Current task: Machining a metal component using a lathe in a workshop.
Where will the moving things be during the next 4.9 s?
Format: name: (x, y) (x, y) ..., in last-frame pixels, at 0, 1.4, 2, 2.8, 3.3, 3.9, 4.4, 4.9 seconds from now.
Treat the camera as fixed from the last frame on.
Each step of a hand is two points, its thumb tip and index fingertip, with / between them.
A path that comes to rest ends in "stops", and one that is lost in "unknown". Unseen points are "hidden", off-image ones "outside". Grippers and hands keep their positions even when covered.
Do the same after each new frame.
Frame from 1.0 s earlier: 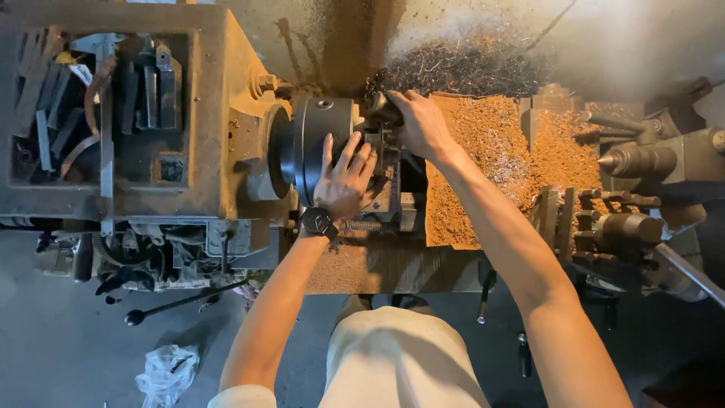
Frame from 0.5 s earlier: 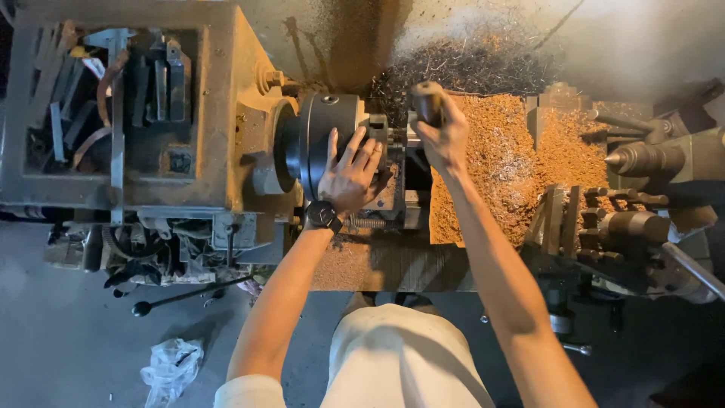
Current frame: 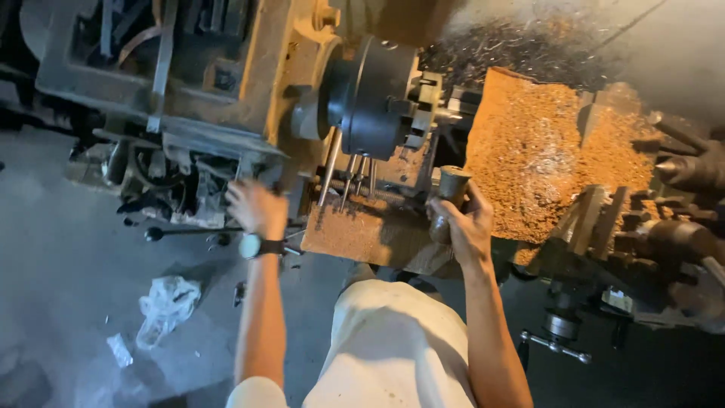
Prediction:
thick metal cylinder tool: (449, 202) (488, 272) hidden hidden hidden hidden hidden hidden
small steel wrench: hidden hidden (456, 254) (456, 254) (411, 235) (364, 215) (415, 175) (404, 167)
round dark lathe chuck: (377, 99) (377, 99) (377, 99) (377, 99) (377, 99) (377, 99) (394, 90) (390, 90)
left hand: (279, 181)/(254, 183) (483, 252)/(488, 242) (596, 355)/(596, 345) (508, 301)/(505, 293) (394, 232)/(393, 228) (369, 173)/(374, 160) (433, 91)/(411, 51) (431, 90)/(405, 54)
right hand: (434, 199)/(442, 179) (491, 266)/(483, 259) (625, 326)/(632, 309) (623, 302)/(634, 294) (414, 234)/(413, 231) (369, 213)/(370, 211) (443, 164)/(434, 166) (429, 148)/(419, 158)

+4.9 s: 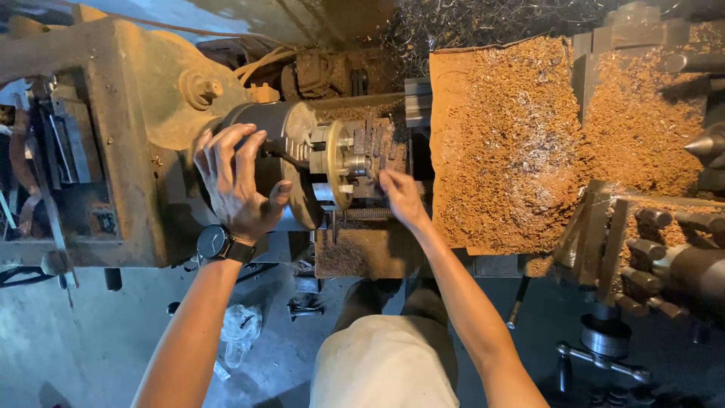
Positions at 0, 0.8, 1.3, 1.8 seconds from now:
small steel wrench: (383, 179) (395, 187) (398, 170) (418, 183)
right hand: (380, 175)/(377, 185) (394, 198)/(382, 199) (384, 184)/(382, 170) (384, 204)/(384, 196)

